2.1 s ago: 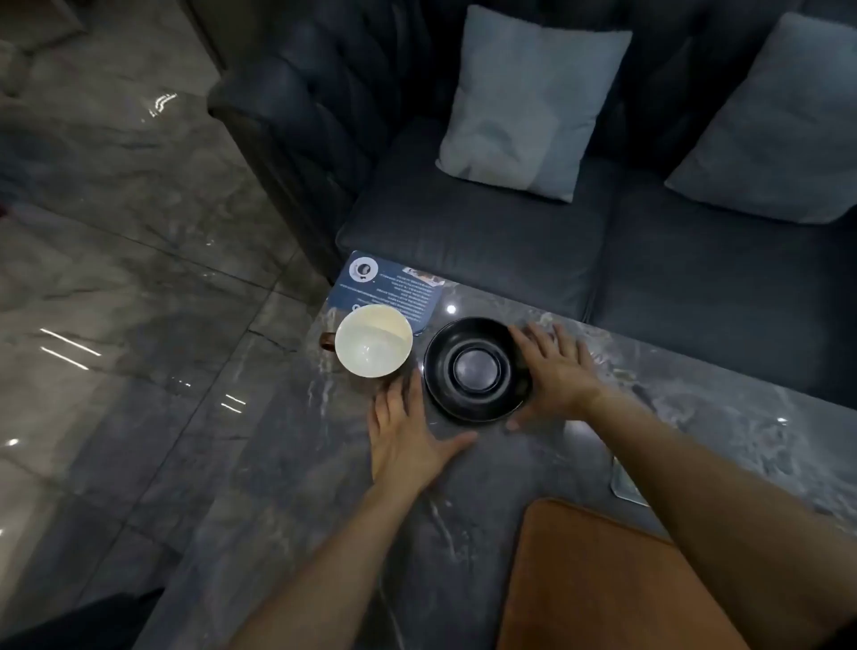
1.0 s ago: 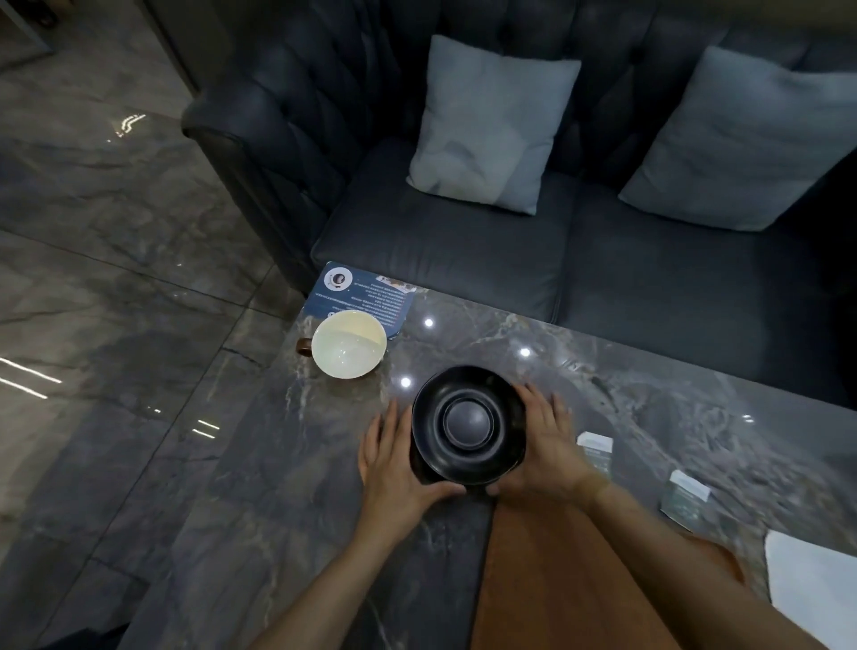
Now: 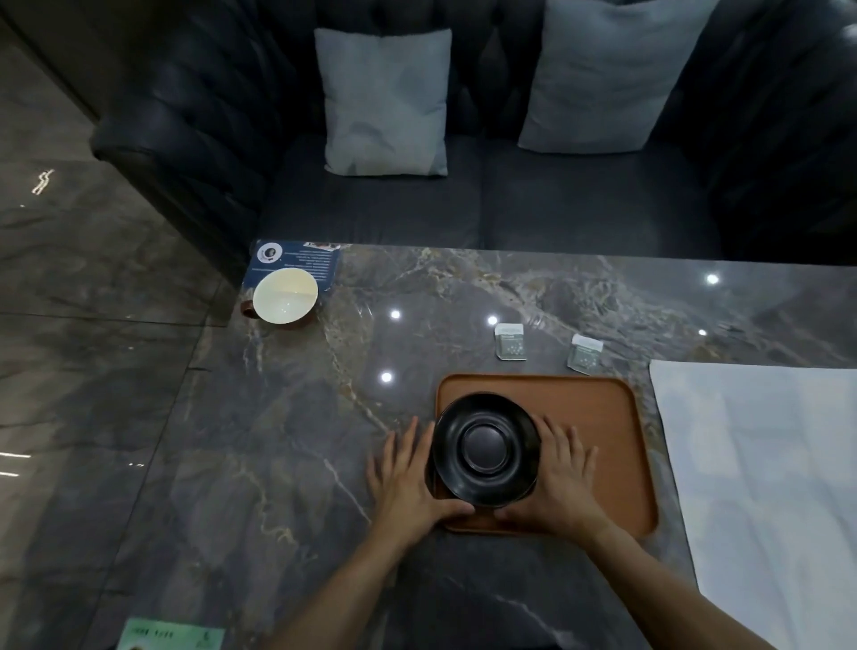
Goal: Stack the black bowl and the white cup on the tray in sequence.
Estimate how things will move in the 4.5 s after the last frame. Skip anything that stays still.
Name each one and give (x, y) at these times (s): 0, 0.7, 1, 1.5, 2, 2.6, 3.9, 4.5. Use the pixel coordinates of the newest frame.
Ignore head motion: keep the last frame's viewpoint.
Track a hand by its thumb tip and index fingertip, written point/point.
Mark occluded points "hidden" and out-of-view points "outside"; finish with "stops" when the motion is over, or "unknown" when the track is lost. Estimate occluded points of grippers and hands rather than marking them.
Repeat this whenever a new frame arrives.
white cup with dark handle: (285, 296) (285, 296) (285, 296) (285, 296) (285, 296) (285, 296) (372, 346) (496, 439)
left hand: (474, 507)/(426, 418) (472, 504)/(426, 420) (471, 504)/(426, 420) (408, 479)/(398, 433) (270, 438)/(268, 421) (226, 326)/(225, 311) (336, 366)/(337, 354) (450, 445)/(449, 432)
right hand: (492, 513)/(536, 416) (503, 513)/(541, 420) (502, 512)/(542, 421) (527, 471)/(539, 441) (419, 384)/(419, 372) (323, 328)/(328, 289) (381, 385)/(391, 321) (504, 485)/(518, 415)

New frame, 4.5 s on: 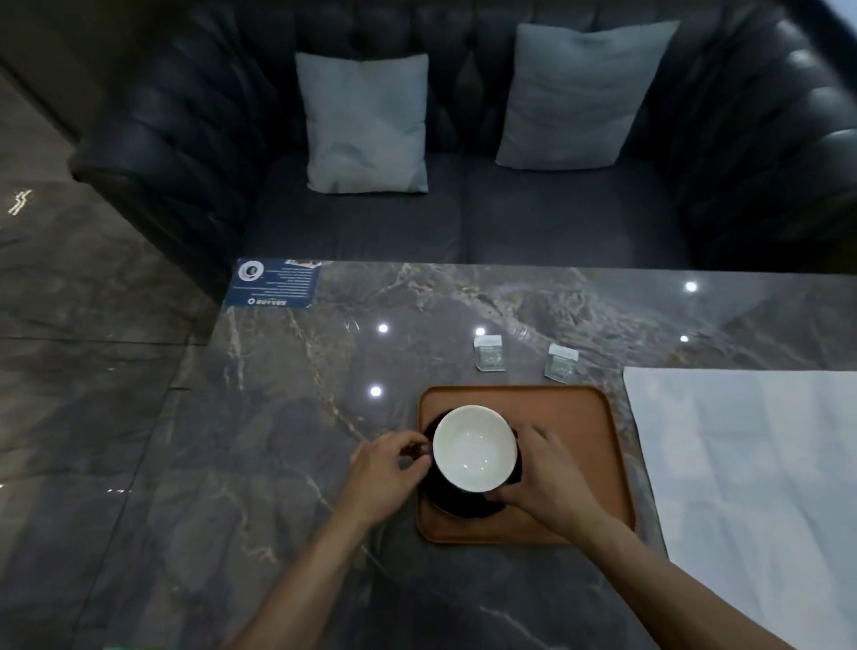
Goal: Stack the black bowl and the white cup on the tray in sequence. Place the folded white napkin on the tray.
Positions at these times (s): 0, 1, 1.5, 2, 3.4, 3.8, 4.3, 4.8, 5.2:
white cloth napkin: (763, 496) (763, 496) (763, 496) (763, 496) (763, 496) (773, 536) (788, 587) (804, 582) (802, 563)
left hand: (430, 456)/(429, 444) (429, 462)/(422, 449) (427, 464)/(420, 454) (422, 481)/(413, 460) outside outside outside outside (740, 628)/(746, 624)
right hand: (483, 495)/(496, 424) (477, 506)/(492, 426) (477, 503)/(492, 426) (484, 505)/(499, 432) outside outside outside outside outside

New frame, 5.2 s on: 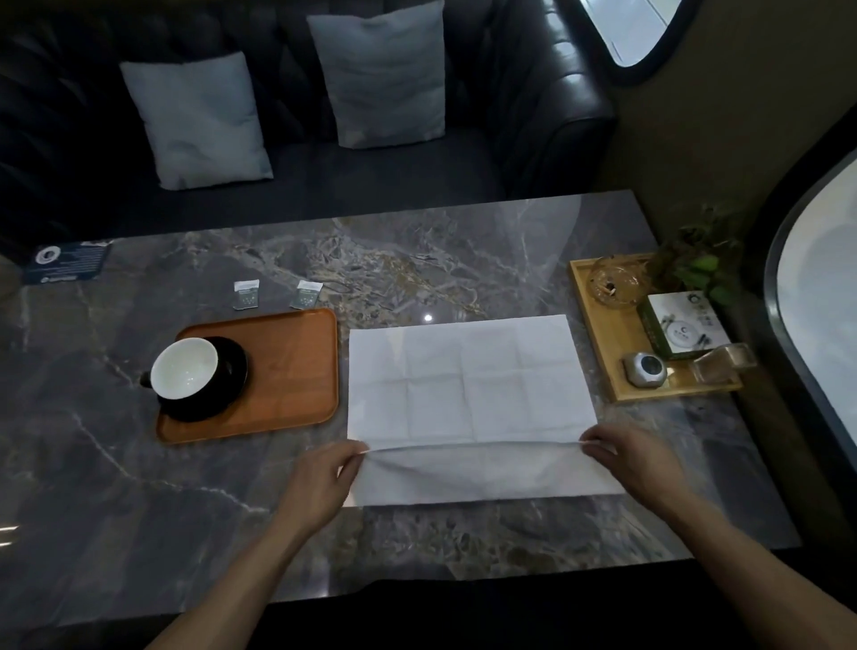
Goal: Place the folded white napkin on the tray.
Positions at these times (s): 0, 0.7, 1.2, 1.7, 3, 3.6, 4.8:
white cloth napkin: (471, 418) (468, 388) (470, 384) (469, 385) (465, 373) stops
left hand: (358, 455)/(367, 453) (358, 348)/(366, 352) (364, 335)/(371, 341) (366, 338)/(366, 337) (463, 396)/(458, 374) (433, 406)/(428, 370) (386, 384)/(357, 360)
right hand: (585, 449)/(584, 447) (552, 338)/(549, 337) (543, 322)/(542, 323) (544, 321)/(541, 319) (476, 384)/(481, 363) (510, 392)/(514, 362) (532, 395)/(537, 362)

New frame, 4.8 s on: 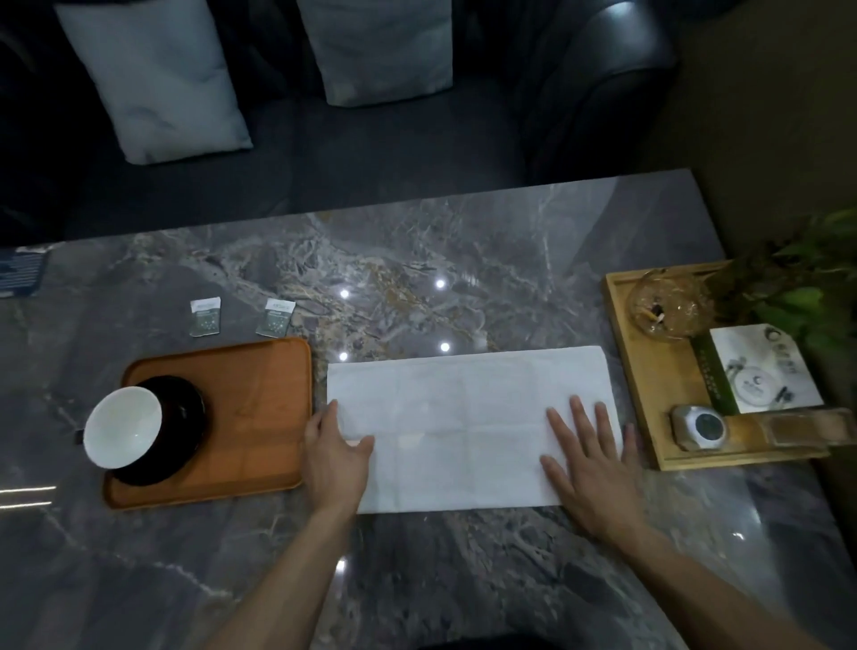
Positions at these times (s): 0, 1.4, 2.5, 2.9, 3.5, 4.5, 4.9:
white cloth napkin: (471, 429) (444, 435) (495, 419) stops
left hand: (371, 437)/(336, 405) (329, 412)/(323, 418) (536, 403)/(523, 413) (558, 403)/(545, 411) (569, 395)/(554, 406) (502, 457)/(498, 425) (498, 433)/(487, 395)
right hand: (551, 456)/(559, 411) (564, 517)/(587, 460) (563, 521)/(585, 460) (561, 521)/(585, 460) (563, 521)/(587, 460) (550, 476)/(550, 433) (511, 426)/(510, 387)

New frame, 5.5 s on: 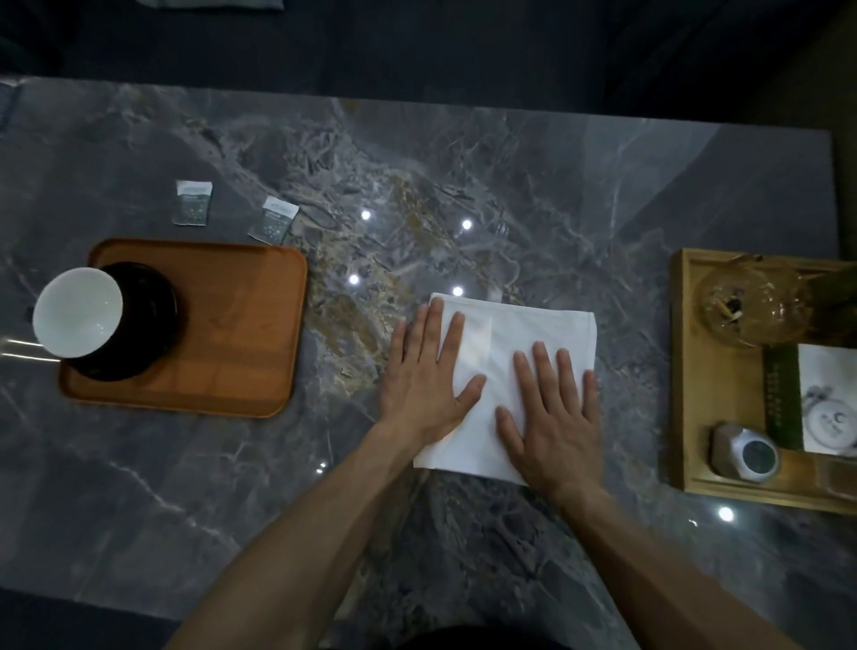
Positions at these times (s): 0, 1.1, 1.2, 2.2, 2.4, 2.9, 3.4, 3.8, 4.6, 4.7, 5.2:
white cloth napkin: (506, 389) (506, 389) (506, 389) (506, 394) (508, 394) (509, 407) (508, 442) (505, 437) stops
left hand: (475, 375)/(449, 315) (458, 425)/(441, 368) (453, 411)/(441, 364) (448, 325)/(445, 304) (449, 315)/(443, 306) (432, 338)/(428, 331) (418, 428)/(422, 416) (408, 461)/(412, 451) (424, 474)/(416, 460) (434, 462)/(425, 450) (492, 430)/(489, 384)
right hand: (503, 407)/(527, 354) (509, 404)/(534, 354) (515, 393)/(534, 348) (551, 350)/(566, 313) (555, 346)/(559, 313) (592, 357)/(587, 348) (601, 443)/(592, 433) (581, 484)/(578, 472) (570, 497)/(578, 475) (559, 478)/(567, 454) (510, 440)/(516, 392)

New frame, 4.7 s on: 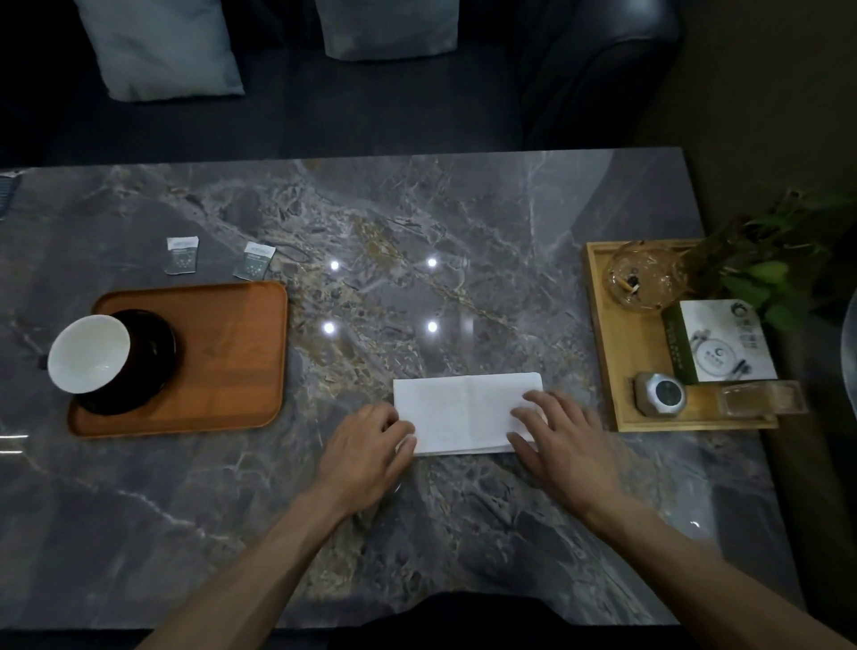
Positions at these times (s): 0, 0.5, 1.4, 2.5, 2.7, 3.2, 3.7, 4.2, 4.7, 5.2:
white cloth napkin: (469, 413) (469, 413) (469, 413) (469, 413) (469, 413) (469, 415) (445, 417) (440, 427) (422, 427) (457, 429)
left hand: (412, 438)/(405, 432) (459, 407)/(452, 371) (424, 416)/(410, 370) (426, 428)/(410, 378) (418, 423)/(405, 374) (412, 422)/(393, 385) (393, 411)/(370, 383) (384, 423)/(367, 408) (374, 409)/(366, 390) (444, 424)/(429, 399)
right hand: (517, 434)/(522, 417) (474, 412)/(475, 373) (494, 416)/(505, 368) (501, 423)/(509, 375) (505, 421)/(511, 372) (528, 450)/(546, 401) (502, 466)/(517, 418) (494, 475)/(514, 424) (485, 495)/(488, 446) (487, 503)/(489, 448)

